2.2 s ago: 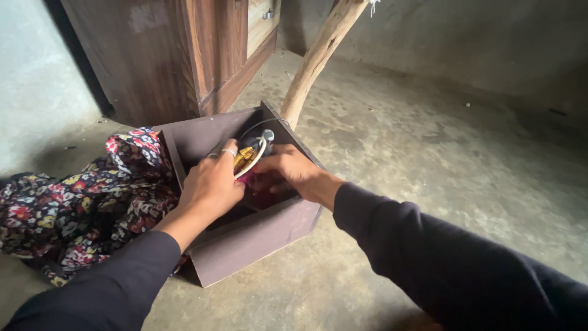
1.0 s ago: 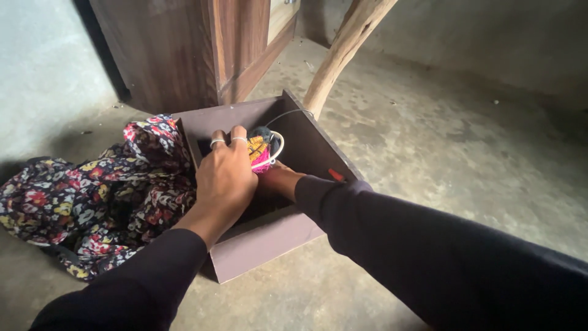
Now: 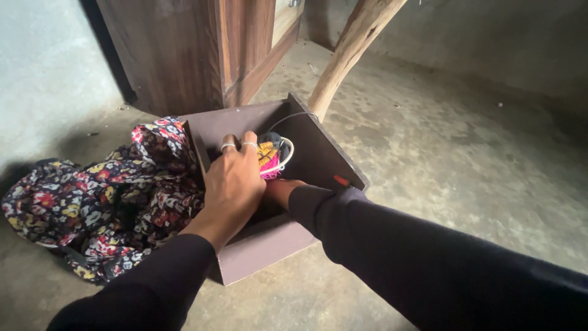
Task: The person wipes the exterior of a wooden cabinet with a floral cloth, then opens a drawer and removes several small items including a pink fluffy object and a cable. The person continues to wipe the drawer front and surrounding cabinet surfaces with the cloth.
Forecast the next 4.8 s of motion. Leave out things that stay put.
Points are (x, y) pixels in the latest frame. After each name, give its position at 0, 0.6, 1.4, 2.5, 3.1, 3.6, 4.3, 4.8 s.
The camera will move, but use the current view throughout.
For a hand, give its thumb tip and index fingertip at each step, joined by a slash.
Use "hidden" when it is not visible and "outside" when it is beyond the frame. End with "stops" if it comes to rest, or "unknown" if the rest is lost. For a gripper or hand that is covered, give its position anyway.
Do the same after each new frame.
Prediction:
tangle of pink fluff and cables: (270, 160) (262, 143) outside outside (472, 60) (389, 158) (380, 172) (380, 172)
left hand: (253, 164)/(248, 138) (250, 153)/(234, 130) (345, 28)/(335, 4) outside (400, 49)/(374, 50) (372, 89)/(371, 71) (272, 100)/(294, 84) (228, 160)/(244, 130)
right hand: (246, 190)/(236, 192) (267, 170)/(269, 162) outside outside (432, 77)/(469, 51) (385, 137)/(423, 75) (292, 140)/(303, 100) (251, 192)/(254, 154)

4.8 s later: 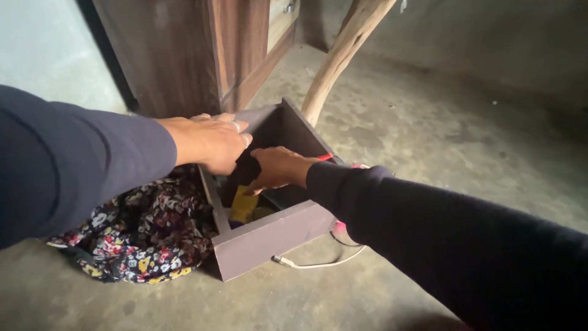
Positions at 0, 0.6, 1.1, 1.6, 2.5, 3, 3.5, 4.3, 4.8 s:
bunch of paper, yellow bottle and dark tube: (244, 204) (244, 204) (236, 210) (238, 214) (238, 212) (237, 211) (241, 212) stops
left hand: (231, 168)/(245, 141) (215, 172)/(230, 160) (219, 176)/(224, 166) (219, 179)/(221, 169) (219, 175)/(220, 169) (217, 175)/(219, 169) (214, 173)/(218, 171) stops
right hand: (251, 195)/(254, 161) (244, 227)/(219, 182) (236, 209)/(221, 205) (232, 198)/(249, 184) (227, 201)/(235, 181) (237, 202)/(235, 182) (254, 200)/(251, 196) (246, 208)/(234, 201) (250, 210)/(242, 198)

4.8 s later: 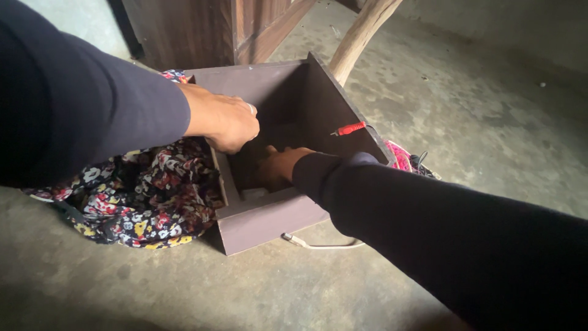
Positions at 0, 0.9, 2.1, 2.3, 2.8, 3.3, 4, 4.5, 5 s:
bunch of paper, yellow bottle and dark tube: (257, 190) (252, 189) (255, 191) (263, 189) (286, 174) (292, 127) (500, 15) (444, 117) (397, 169)
left hand: (229, 144)/(234, 143) (226, 140)/(230, 140) (231, 140)/(236, 144) (231, 141)/(236, 143) (231, 141)/(238, 140) (252, 74)/(265, 68) outside (387, 40)/(377, 33) (334, 51)/(329, 46)
right hand: (268, 186)/(259, 173) (257, 185)/(248, 166) (267, 181)/(265, 173) (279, 171)/(273, 166) (283, 157)/(289, 159) (314, 135)/(302, 104) (473, 36)/outside (448, 121)/(445, 101) (396, 88)/(378, 74)

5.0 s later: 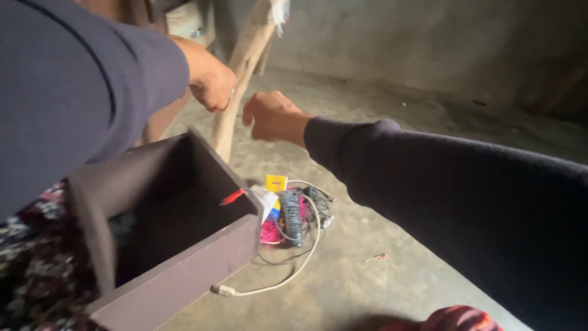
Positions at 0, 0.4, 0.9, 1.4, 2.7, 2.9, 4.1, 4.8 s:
brown wooden drawer: (170, 234) (170, 234) (170, 234) (167, 216) (182, 216) (181, 215) (161, 216) (155, 215)
dark floral cloth: (41, 267) (41, 267) (41, 267) (41, 267) (99, 153) (100, 163) (42, 216) (68, 209)
left hand: (208, 108)/(205, 104) (154, 124)/(149, 121) (132, 134)/(126, 134) (77, 240)/(68, 209) (153, 76)/(148, 49) (147, 112)/(144, 76) (84, 160)/(61, 129) (39, 105)/(21, 102)
right hand: (264, 133)/(247, 123) (202, 164)/(193, 151) (207, 169)/(186, 148) (218, 170)/(196, 147) (183, 120)/(178, 117) (197, 125)/(194, 117) (170, 141)/(163, 141) (119, 138)/(148, 121)

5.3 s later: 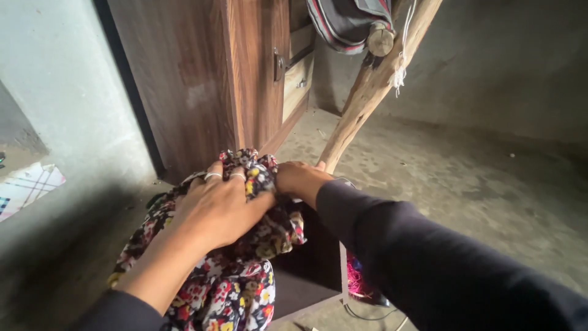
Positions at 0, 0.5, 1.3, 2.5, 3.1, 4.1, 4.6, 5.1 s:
brown wooden drawer: (285, 253) (283, 255) (276, 251) (266, 257) (265, 264) (264, 259) (269, 254) (259, 252)
dark floral cloth: (216, 248) (220, 251) (217, 260) (175, 254) (175, 264) (180, 244) (174, 233) (170, 233)
left hand: (265, 193)/(235, 172) (212, 172)/(209, 167) (222, 219)/(212, 175) (215, 181)/(208, 171) (213, 195)/(197, 179) (222, 183)/(215, 168) (229, 172)/(217, 166) (226, 178)/(214, 169)
right hand: (266, 184)/(274, 180) (243, 186)/(260, 166) (265, 180)/(274, 179) (252, 189)/(246, 173) (242, 187)/(246, 160) (230, 174)/(252, 168) (240, 176)/(244, 176) (233, 171)/(254, 168)

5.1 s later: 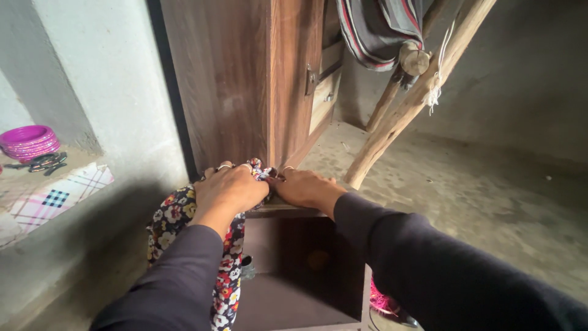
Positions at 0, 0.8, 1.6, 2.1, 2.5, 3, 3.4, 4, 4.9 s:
left hand: (261, 185)/(248, 175) (262, 185)/(248, 177) (257, 183)/(238, 177) (254, 187)/(250, 181) (255, 184)/(242, 177) (255, 191)/(246, 182) (250, 196)/(246, 187) (249, 196)/(247, 188) (255, 188)/(247, 182)

